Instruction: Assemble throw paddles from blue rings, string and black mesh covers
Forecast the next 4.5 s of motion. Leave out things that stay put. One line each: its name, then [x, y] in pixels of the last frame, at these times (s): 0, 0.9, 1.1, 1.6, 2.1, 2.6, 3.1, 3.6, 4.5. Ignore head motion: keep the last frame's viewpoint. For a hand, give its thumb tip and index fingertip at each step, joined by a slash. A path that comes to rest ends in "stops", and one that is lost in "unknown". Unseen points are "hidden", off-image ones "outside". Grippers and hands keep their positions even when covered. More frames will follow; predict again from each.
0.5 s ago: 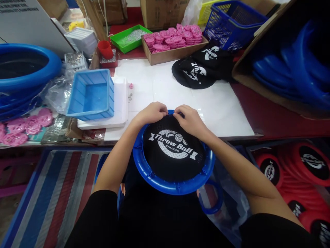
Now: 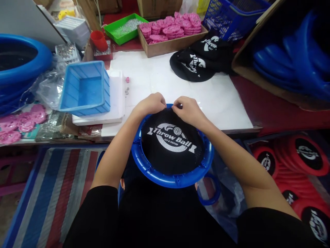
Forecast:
blue ring with black mesh cover: [172, 145] [172, 145] [173, 144] [168, 143] [169, 143] [168, 143] stops
left hand: [161, 108]/[165, 110] [169, 110]/[169, 113] [166, 111]/[168, 113] [158, 109]/[162, 107] [165, 108]/[167, 110] [163, 108]/[165, 111] [147, 112]/[149, 111] stops
right hand: [173, 107]/[173, 110] [174, 107]/[173, 109] [173, 107]/[172, 109] [189, 111]/[183, 112] [177, 108]/[172, 108] [183, 114]/[184, 113] [179, 124]/[179, 126] [182, 122]/[182, 121] [151, 108]/[151, 111]

